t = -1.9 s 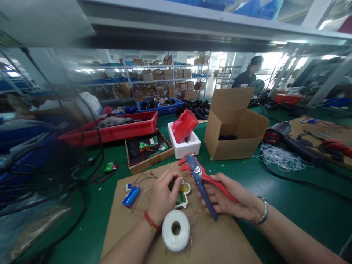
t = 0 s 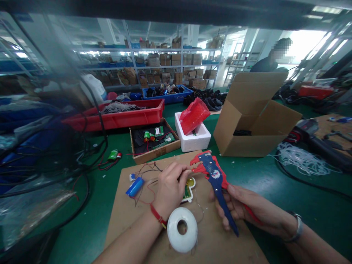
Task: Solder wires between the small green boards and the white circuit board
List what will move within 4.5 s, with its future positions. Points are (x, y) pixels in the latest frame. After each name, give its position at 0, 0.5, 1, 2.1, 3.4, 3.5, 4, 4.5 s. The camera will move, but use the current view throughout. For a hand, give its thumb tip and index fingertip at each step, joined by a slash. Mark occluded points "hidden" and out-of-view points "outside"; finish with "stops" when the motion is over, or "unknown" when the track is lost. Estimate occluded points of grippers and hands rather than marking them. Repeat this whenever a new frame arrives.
red and blue wire stripper: (216, 177) (218, 176) (217, 174) (220, 172) (219, 164) stops
left hand: (189, 170)/(191, 173) (185, 169)/(186, 172) (186, 169)/(185, 170) (186, 167)/(185, 165) (200, 178)/(198, 178) (200, 178)/(198, 178) (203, 180)/(200, 171) (202, 180)/(201, 183)
right hand: (224, 186)/(214, 198) (230, 181)/(211, 194) (230, 181)/(211, 192) (231, 183)/(214, 190) (209, 182)/(208, 173) (209, 182)/(209, 174) (209, 180)/(208, 172) (209, 180)/(209, 170)

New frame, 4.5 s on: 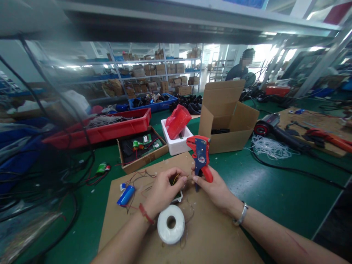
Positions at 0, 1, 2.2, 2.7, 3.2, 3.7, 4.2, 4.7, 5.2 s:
red and blue wire stripper: (202, 160) (200, 163) (208, 159) (208, 161) (205, 165) (204, 171) (205, 176) (206, 175) (206, 172)
left hand: (186, 177)/(186, 181) (181, 171)/(181, 175) (185, 174)/(186, 179) (185, 175)/(185, 182) (185, 174)/(185, 182) (176, 168)/(178, 172) (177, 169)/(179, 172) stops
right hand: (192, 176)/(193, 168) (190, 179)/(191, 170) (197, 175)/(197, 167) (197, 177)/(195, 169) (194, 180)/(192, 172) (213, 173)/(204, 189) (210, 178)/(202, 193) (209, 179)/(203, 194) (208, 176)/(207, 193)

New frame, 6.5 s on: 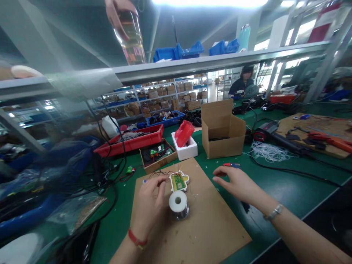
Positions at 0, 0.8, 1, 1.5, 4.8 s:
white-framed circuit board with wires: (178, 182) (178, 182) (178, 184) (172, 185) (173, 187)
left hand: (165, 183)/(167, 180) (169, 180)/(167, 181) (171, 181)/(171, 182) (167, 180)/(170, 181) outside
right hand: (215, 177)/(215, 176) (180, 174)/(180, 173) (186, 177)/(183, 178) (199, 171)/(196, 170) unknown

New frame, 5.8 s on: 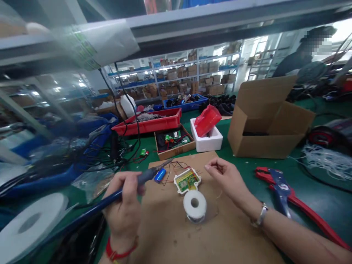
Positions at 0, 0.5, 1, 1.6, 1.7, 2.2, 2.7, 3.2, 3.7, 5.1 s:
blue soldering iron: (124, 191) (155, 185) (155, 186) (155, 187) (156, 186) (156, 186) (155, 186) (155, 187) (156, 190) (157, 191)
left hand: (131, 175)/(140, 179) (162, 174)/(166, 176) (164, 174)/(167, 176) (165, 174)/(169, 177) (165, 174)/(169, 177) (166, 175)/(170, 177) (166, 175)/(170, 177) (165, 175)/(169, 176) (167, 177)/(170, 179) (170, 179)/(173, 181)

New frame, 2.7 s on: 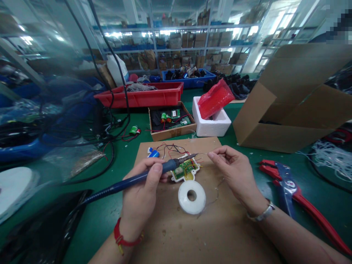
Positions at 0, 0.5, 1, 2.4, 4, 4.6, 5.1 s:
blue soldering iron: (145, 175) (144, 176) (145, 180) (147, 181) (149, 183) (149, 183) (140, 185)
thin strand of solder wire: (208, 153) (211, 154) (211, 156) (210, 157) (213, 159) (211, 160) (218, 156)
left hand: (159, 162)/(165, 164) (158, 162)/(163, 163) (161, 166)/(165, 167) (164, 168)/(168, 170) (165, 170)/(169, 170) (164, 170)/(168, 171) (154, 171)/(160, 170)
right hand: (209, 153)/(211, 157) (212, 153)/(215, 157) (212, 155)/(215, 160) (211, 157)/(214, 161) (213, 159)/(215, 163) (211, 159)/(214, 163) (219, 154)/(221, 159)

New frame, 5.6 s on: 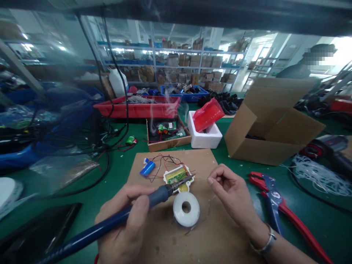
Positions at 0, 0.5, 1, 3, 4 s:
blue soldering iron: (130, 212) (137, 210) (137, 210) (132, 203) (65, 228)
thin strand of solder wire: (208, 179) (205, 178) (205, 178) (217, 167) hidden
left hand: (145, 193)/(154, 194) (155, 192)/(162, 195) (154, 192)/(160, 194) (141, 190)/(147, 184) (82, 204)/(101, 196)
right hand: (209, 177)/(212, 184) (206, 177)/(209, 184) (206, 177)/(208, 183) (218, 166)/(219, 172) (181, 173)/(176, 177)

